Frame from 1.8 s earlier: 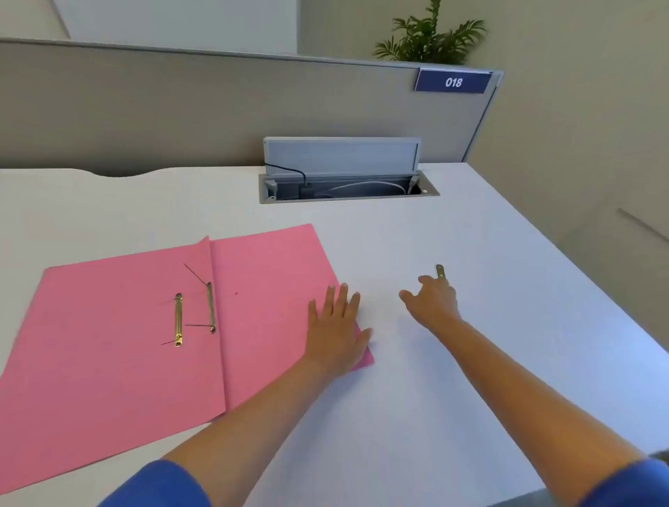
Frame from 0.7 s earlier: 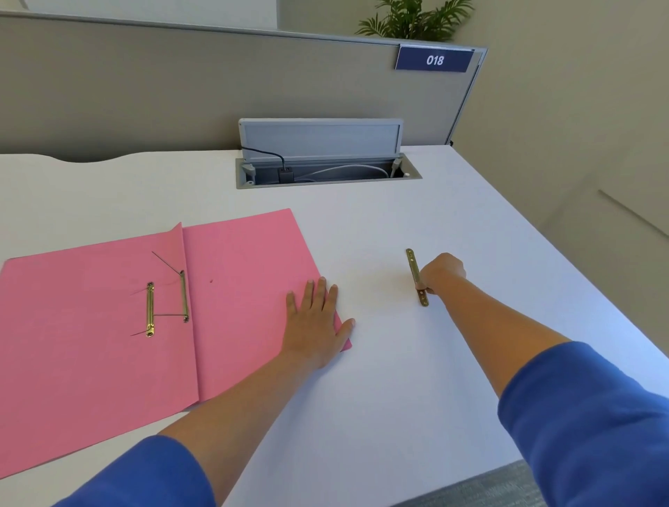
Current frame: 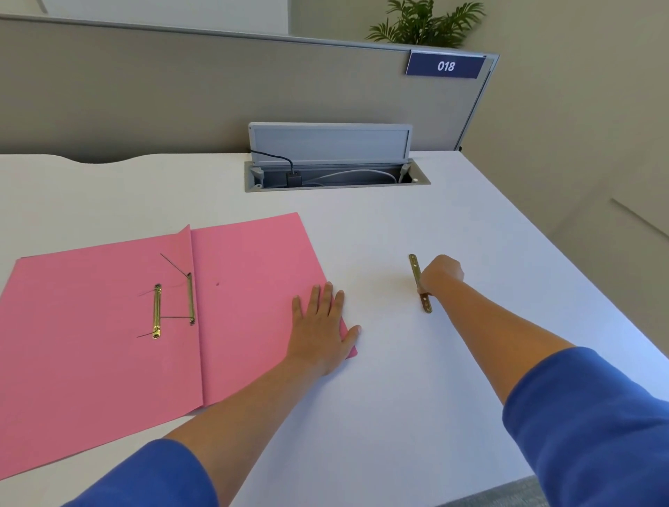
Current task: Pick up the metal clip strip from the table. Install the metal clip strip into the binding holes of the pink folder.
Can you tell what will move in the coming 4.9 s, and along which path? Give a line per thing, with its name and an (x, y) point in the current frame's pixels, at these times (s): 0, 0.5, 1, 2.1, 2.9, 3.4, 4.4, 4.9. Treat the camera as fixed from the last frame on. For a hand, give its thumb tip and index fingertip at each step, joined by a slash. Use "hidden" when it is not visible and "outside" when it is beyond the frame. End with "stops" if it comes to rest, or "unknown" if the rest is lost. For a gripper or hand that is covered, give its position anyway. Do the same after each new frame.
gold metal clip strip: (419, 282) (415, 282) (411, 282) (218, 279) (179, 269) (176, 268) (165, 278) (164, 283)
left hand: (356, 323)/(339, 289) (356, 323)/(339, 289) (356, 324)/(338, 289) (225, 282)/(223, 280) (147, 275)/(150, 267) (173, 281)/(185, 262) (163, 272)/(178, 264) (173, 277)/(176, 266)
right hand: (423, 292)/(427, 286) (430, 308)/(431, 296) (430, 304)/(431, 296) (231, 300)/(232, 303) (185, 272)/(190, 275) (183, 270)/(189, 275) (178, 278)/(174, 283) (172, 279)/(170, 287)

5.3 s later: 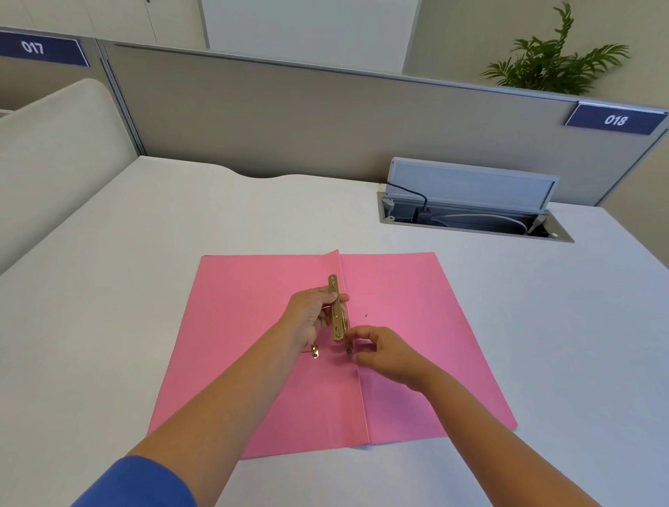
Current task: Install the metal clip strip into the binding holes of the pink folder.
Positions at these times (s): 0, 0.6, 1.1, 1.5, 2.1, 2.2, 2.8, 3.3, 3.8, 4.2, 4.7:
gold metal clip strip: (337, 308) (339, 311) (340, 314) (342, 318) (345, 325) (345, 326) (352, 331) stops
left hand: (335, 299)/(339, 293) (340, 302)/(345, 296) (341, 303)/(347, 294) (344, 308)/(345, 296) (348, 318)/(342, 309) (348, 318)/(336, 304) (346, 333)/(352, 307) (352, 336)/(355, 312) stops
right hand: (355, 358)/(334, 340) (341, 339)/(328, 341) (340, 337)/(328, 340) (349, 343)/(338, 335) (349, 336)/(350, 343) (350, 337)/(348, 342) (355, 342)/(355, 350) (363, 334)/(363, 333) (352, 301)/(351, 297) (356, 298)/(355, 299) (352, 294)/(349, 294)

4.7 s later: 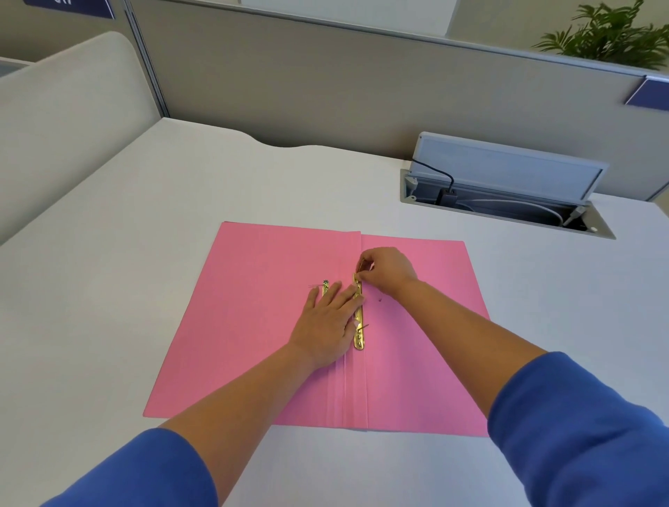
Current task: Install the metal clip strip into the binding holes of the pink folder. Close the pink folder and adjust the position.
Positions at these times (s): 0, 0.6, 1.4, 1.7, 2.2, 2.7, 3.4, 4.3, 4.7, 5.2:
left hand: (353, 317)/(363, 293) (353, 317)/(362, 293) (356, 314)/(360, 292) (359, 318)/(362, 293) (358, 322)/(361, 291) (359, 323)/(361, 292) (360, 325)/(361, 291) (352, 309)/(355, 284) (239, 290)/(203, 284) (225, 251)/(202, 251)
right hand: (361, 272)/(358, 272) (362, 271)/(364, 275) (362, 324)/(373, 332) (363, 315)/(366, 329) (364, 342)/(358, 344) (374, 344)/(363, 336) (360, 428)/(369, 396) (392, 386)/(414, 327) (394, 387)/(417, 329) (389, 382)/(415, 327)

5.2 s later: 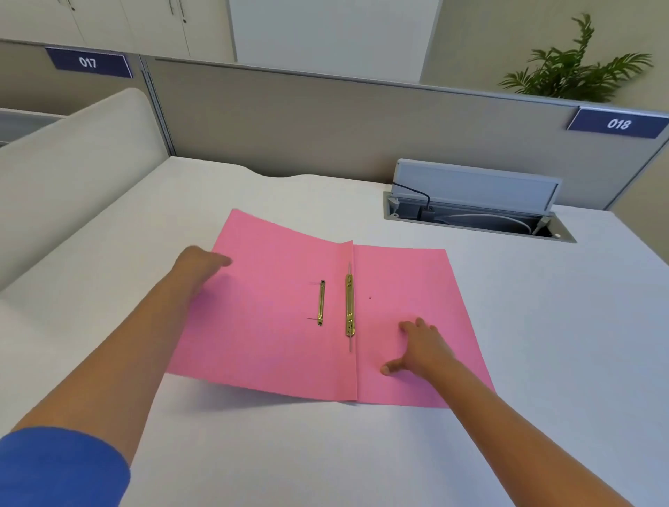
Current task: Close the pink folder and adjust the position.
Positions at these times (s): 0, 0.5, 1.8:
pink folder: (332, 319) (378, 302) (384, 305)
left hand: (231, 262)/(210, 264) (349, 203)/(359, 232) (331, 278)/(335, 282)
right hand: (379, 371)/(401, 324) (422, 273)/(403, 290) (455, 327)/(451, 322)

